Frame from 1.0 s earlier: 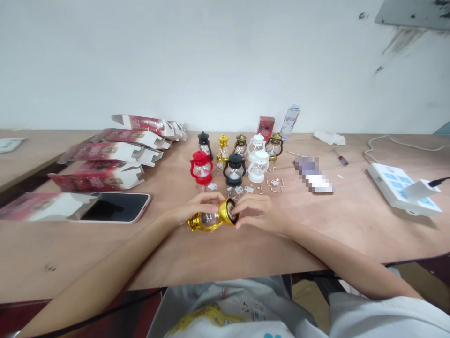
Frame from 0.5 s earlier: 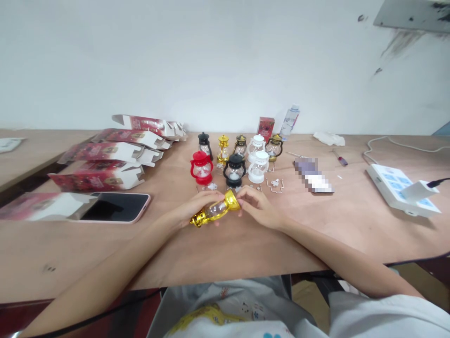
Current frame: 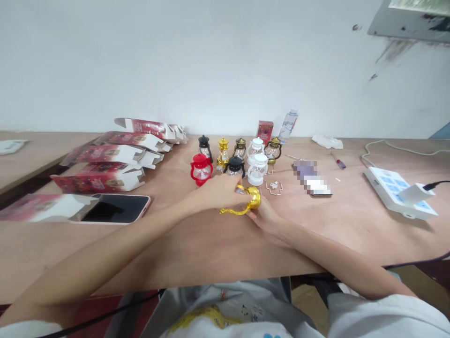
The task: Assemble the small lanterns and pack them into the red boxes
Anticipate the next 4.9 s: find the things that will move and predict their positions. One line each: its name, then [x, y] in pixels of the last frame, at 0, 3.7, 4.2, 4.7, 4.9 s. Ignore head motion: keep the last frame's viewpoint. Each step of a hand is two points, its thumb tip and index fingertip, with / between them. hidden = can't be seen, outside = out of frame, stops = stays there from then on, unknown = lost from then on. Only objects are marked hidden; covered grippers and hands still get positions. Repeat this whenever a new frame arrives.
gold mini lantern: [243, 200] [269, 165] stops
red cardboard lantern box: [264, 132] [261, 131] [260, 132] [271, 123] [235, 168]
right hand: [245, 197]/[249, 200] [265, 137]/[264, 122] [264, 137]/[265, 121] [289, 125]/[295, 104] [265, 168]/[260, 149]

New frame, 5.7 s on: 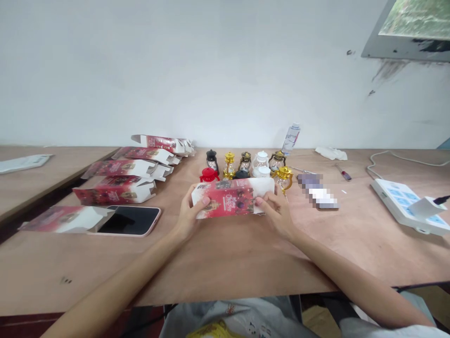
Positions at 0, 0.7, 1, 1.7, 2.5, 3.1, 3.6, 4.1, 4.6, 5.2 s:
red cardboard lantern box: [231, 198] [235, 209] [214, 191] [211, 201] [204, 204] [198, 206] [203, 211] [113, 134] [137, 157] [138, 158]
red mini lantern: hidden hidden [279, 174] [252, 221] [252, 220] [252, 220] [252, 220] [252, 220] [250, 221] [248, 218]
thin wire lantern handle: hidden hidden hidden [253, 227] hidden hidden hidden hidden hidden [253, 213]
left hand: [212, 198]/[208, 188] [226, 232]/[212, 192] [209, 216]/[184, 185] [216, 225]/[200, 197] [212, 232]/[221, 227] [213, 222]/[207, 217] [212, 228]/[226, 229] [120, 138]/[129, 134] [143, 159]/[152, 146] [247, 246]/[247, 208]
right hand: [257, 199]/[259, 210] [260, 198]/[259, 199] [302, 166]/[296, 168] [258, 206]/[258, 208] [251, 253]/[248, 242] [254, 248]/[238, 239] unknown

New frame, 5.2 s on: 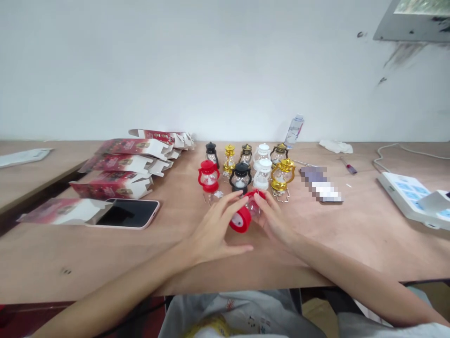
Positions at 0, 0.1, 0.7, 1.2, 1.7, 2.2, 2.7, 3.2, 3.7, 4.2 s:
red mini lantern: [247, 211] [242, 211] [229, 207] [230, 207] [234, 211] [218, 201] [204, 200] [224, 221] [227, 222] [223, 218]
thin wire lantern handle: [253, 206] [250, 201] [253, 202] [257, 203] [259, 206] [307, 193] [301, 192] [293, 194] stops
left hand: [246, 240]/[247, 201] [240, 229]/[242, 204] [226, 218]/[227, 202] [227, 217]/[227, 201] [227, 225]/[229, 208] [224, 216]/[209, 192] [221, 206]/[202, 187] [234, 222]/[233, 200] [236, 222]/[235, 207] [228, 220]/[229, 207]
right hand: [254, 197]/[252, 191] [247, 207]/[249, 191] [257, 193]/[255, 196] [264, 189]/[265, 195] [257, 195]/[262, 200] [296, 187]/[304, 193] [298, 189]/[299, 194] [255, 213]/[249, 214] [240, 228]/[236, 228] [292, 190]/[296, 194]

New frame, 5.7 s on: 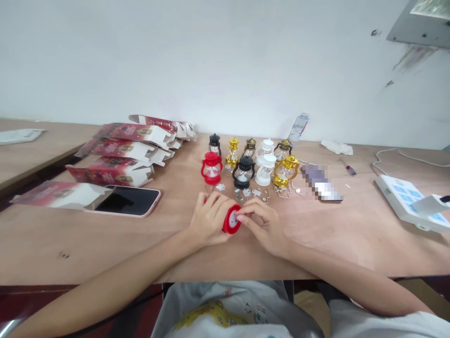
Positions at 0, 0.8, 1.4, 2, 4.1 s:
red mini lantern: [231, 219] [228, 210] [231, 211] [232, 213] [224, 194]
left hand: [235, 216]/[235, 208] [232, 210]/[232, 199] [232, 211]/[234, 199] [235, 212]/[236, 201] [238, 201]/[249, 202]
right hand: [239, 217]/[236, 217] [303, 177]/[306, 183] [290, 177]/[290, 181] [241, 221]/[229, 217] [243, 216]/[257, 223]

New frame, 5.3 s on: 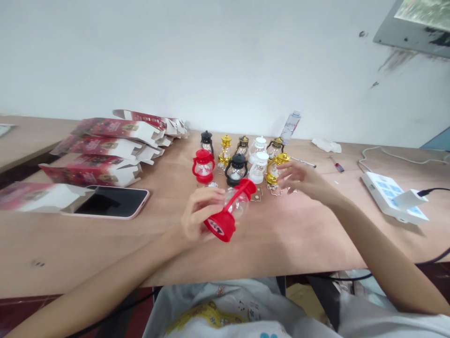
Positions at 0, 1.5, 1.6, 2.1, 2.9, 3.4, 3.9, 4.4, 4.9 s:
red mini lantern: [231, 209] [297, 164] stops
red mini lantern: [203, 166] [203, 168] [200, 165] [228, 201] [244, 201] stops
left hand: [235, 224]/[224, 211] [208, 177]/[197, 169] [203, 173]/[191, 164] [231, 223]/[225, 187] [205, 187]/[201, 190] [204, 188]/[205, 191] [236, 221]/[253, 217] [240, 214]/[255, 210] [210, 187]/[208, 187]
right hand: [279, 182]/[275, 170] [308, 161]/[331, 144] [282, 178]/[300, 167] [237, 207]/[235, 186] [232, 211]/[239, 195] [236, 214]/[243, 194] [240, 208]/[244, 192] stops

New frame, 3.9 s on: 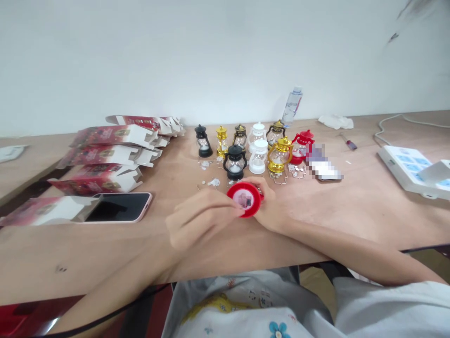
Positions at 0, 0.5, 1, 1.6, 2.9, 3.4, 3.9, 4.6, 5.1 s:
left hand: [232, 218]/[247, 214] [237, 210]/[251, 206] [210, 183]/[208, 182] [210, 184]/[211, 183] [206, 174]/[211, 170] [205, 178]/[203, 183] [231, 198]/[239, 198] [232, 197]/[236, 197] [237, 204]/[238, 198]

